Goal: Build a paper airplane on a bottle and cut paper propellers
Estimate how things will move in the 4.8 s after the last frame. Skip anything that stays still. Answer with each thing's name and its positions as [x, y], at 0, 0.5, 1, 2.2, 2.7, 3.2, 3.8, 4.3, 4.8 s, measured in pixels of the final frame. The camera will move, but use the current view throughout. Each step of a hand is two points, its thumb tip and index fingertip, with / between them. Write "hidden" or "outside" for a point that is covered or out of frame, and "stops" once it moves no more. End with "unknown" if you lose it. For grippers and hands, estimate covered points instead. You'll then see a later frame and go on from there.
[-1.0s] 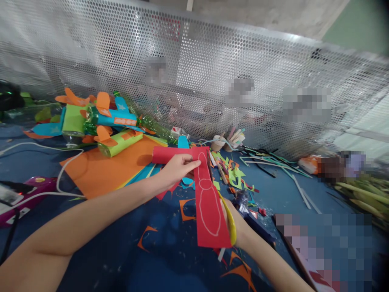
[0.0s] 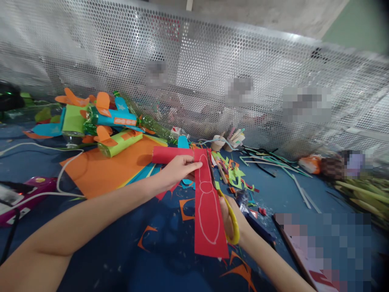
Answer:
red paper with propeller outline: [206, 189] [202, 189] [199, 187] [191, 187] [195, 191] [196, 193] [197, 193] stops
right hand: [211, 194]/[208, 207] [215, 195]/[215, 208] [214, 195]/[219, 208] [219, 198]/[207, 202] [216, 198]/[205, 202] [217, 197]/[209, 206] stops

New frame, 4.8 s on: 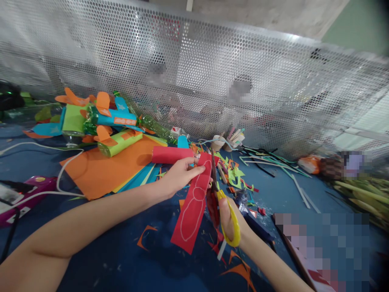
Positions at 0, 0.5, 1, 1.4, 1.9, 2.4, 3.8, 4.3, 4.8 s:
red paper with propeller outline: [198, 195] [195, 192] [192, 190] [183, 184] [201, 158] [187, 159] [173, 157] [173, 153] [174, 150]
scissors with yellow and red handles: [217, 190] [218, 190] [217, 189] [217, 189] [219, 187] [225, 188] [214, 194] stops
left hand: [208, 168]/[209, 167] [206, 167]/[206, 167] [205, 166]/[204, 166] [202, 162]/[201, 166] [204, 165]/[199, 170] [212, 176]/[201, 177] [202, 165]/[197, 178] [201, 166]/[195, 177] [201, 164]/[194, 176]

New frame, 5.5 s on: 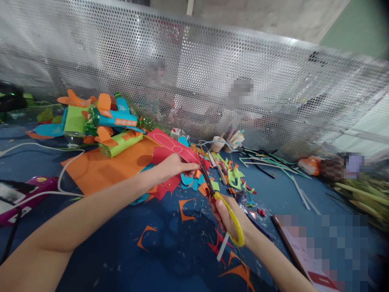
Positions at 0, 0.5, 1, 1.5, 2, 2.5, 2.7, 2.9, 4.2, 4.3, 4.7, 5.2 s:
red paper with propeller outline: [176, 149] [176, 147] [182, 144] [187, 149] [187, 147] [186, 140] [188, 142] [191, 144] [194, 146] stops
left hand: [200, 166]/[194, 174] [200, 166]/[193, 174] [200, 163]/[195, 169] [199, 162]/[197, 166] [199, 160]/[198, 164] [196, 154]/[193, 149] [197, 157]/[193, 151] [198, 160]/[193, 154] [200, 164]/[193, 157] [200, 164]/[192, 157] [199, 163]/[193, 156] [199, 160]/[197, 149]

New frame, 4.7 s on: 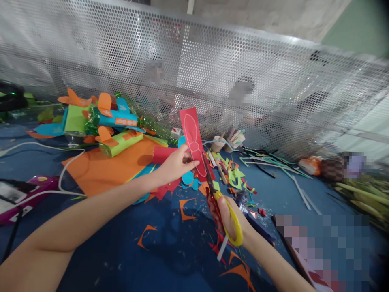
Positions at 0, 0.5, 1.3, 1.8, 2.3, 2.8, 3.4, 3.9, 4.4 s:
red paper with propeller outline: [194, 146] [194, 147] [200, 151] [200, 152] [199, 152] stops
left hand: [200, 163]/[193, 156] [200, 159]/[198, 149] [201, 163]/[199, 155] [203, 163]/[198, 160] [203, 163]/[199, 159] [203, 163]/[199, 159] [203, 162]/[201, 155] [199, 158]/[195, 147] [200, 159]/[196, 149]
right hand: [215, 195]/[213, 211] [214, 195]/[215, 211] [213, 199]/[204, 210] [218, 198]/[206, 210] [219, 199]/[210, 212] [217, 198]/[213, 212] stops

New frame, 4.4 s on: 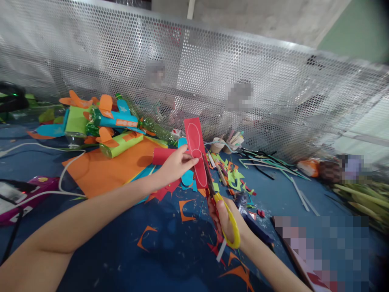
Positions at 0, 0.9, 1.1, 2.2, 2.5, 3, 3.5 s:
red paper with propeller outline: [196, 153] [194, 153] [195, 154] [201, 160] stops
left hand: [200, 160]/[196, 150] [198, 156]/[198, 150] [199, 158]/[196, 149] [204, 164]/[201, 156] stops

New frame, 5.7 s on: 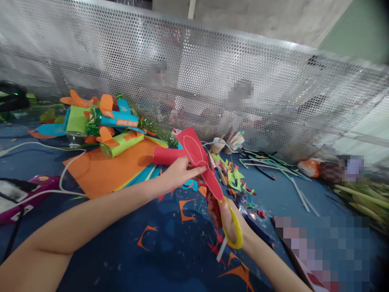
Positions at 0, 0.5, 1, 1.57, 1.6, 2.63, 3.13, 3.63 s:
scissors with yellow and red handles: hidden [221, 204] [220, 202] [218, 200] [218, 200] [215, 194] stops
left hand: [210, 169]/[208, 173] [207, 165]/[208, 169] [208, 165]/[207, 171] [206, 165]/[207, 170] [206, 165]/[207, 170] [203, 163]/[206, 167] [203, 160]/[204, 165] [203, 160]/[205, 163]

